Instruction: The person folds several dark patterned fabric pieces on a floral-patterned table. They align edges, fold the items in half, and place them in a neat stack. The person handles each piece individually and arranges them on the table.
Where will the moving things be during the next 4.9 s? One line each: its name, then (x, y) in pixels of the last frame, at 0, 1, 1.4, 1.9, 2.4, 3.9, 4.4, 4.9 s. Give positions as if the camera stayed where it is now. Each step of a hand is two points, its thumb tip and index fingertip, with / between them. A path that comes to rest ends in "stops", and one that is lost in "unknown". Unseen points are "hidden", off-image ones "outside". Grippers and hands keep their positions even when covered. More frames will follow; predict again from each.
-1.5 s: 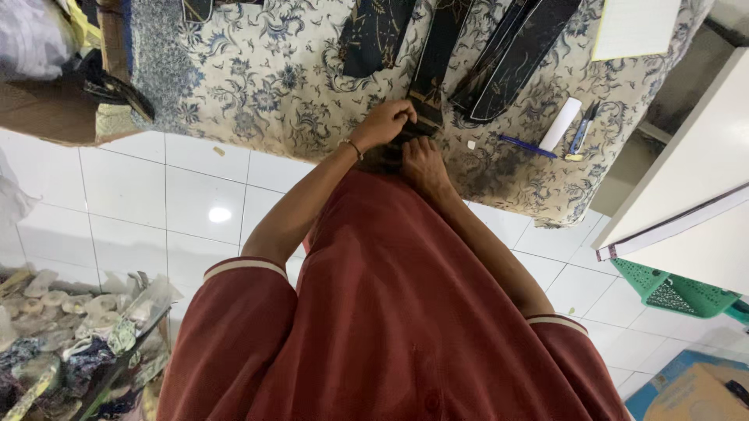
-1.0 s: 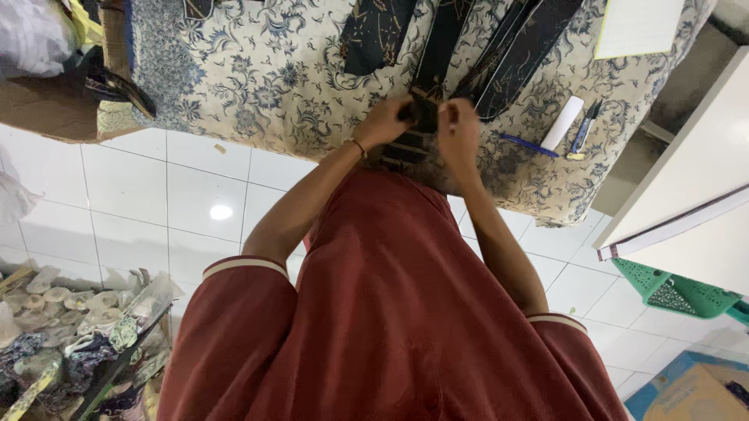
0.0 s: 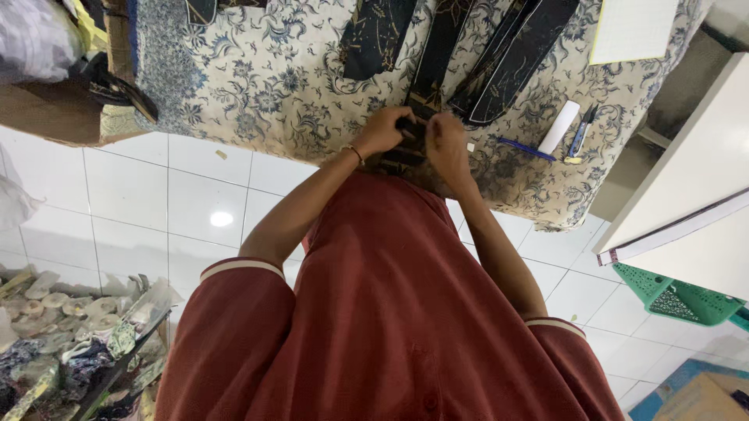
left hand: (404, 131)/(412, 123) (403, 129)/(414, 126) (417, 112)/(408, 101) (407, 118)/(416, 123) (420, 127)/(412, 124) (413, 110)/(409, 108) (407, 127)/(417, 129) (416, 114)/(408, 104)
right hand: (429, 133)/(432, 128) (428, 130)/(430, 130) (411, 158)/(415, 149) (411, 158)/(416, 153) (434, 127)/(439, 125) (409, 160)/(413, 154) (424, 148)/(430, 141) (415, 156)/(418, 149)

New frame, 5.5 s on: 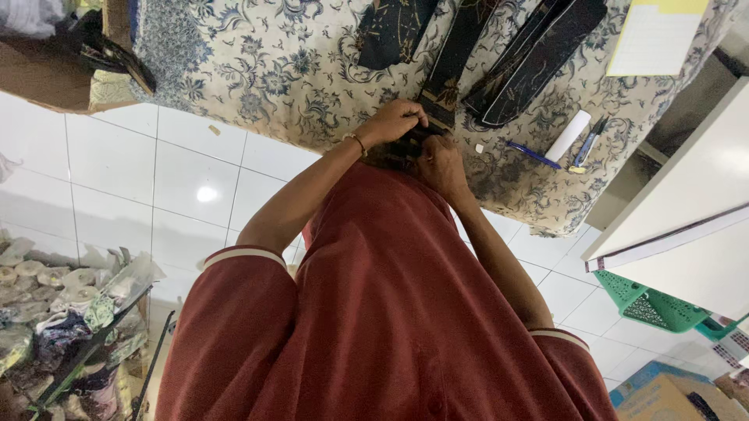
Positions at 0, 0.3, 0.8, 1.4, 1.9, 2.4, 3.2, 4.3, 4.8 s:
dark batik fabric strip with gold stripes: (448, 66) (453, 66) (454, 64) (454, 66) (453, 69) (511, 118) (546, 134) (514, 41) (529, 33)
small white tailor's chalk: (479, 149) (479, 149) (479, 149) (479, 149) (479, 149) (479, 149) (479, 149) (479, 149) (460, 122)
left hand: (415, 123)/(423, 126) (420, 132)/(426, 121) (437, 115)/(431, 74) (426, 127)/(424, 107) (474, 73)/(457, 33) (508, 127)/(534, 110) (565, 79)/(594, 44) (499, 41)/(506, 16) (416, 86)/(418, 49)
right hand: (426, 154)/(428, 148) (447, 130)/(448, 125) (461, 117)/(466, 116) (438, 134)/(442, 123) (447, 147)/(448, 134) (510, 147)/(559, 86) (565, 107)/(534, 80) (452, 144)/(457, 127) (456, 126)/(457, 123)

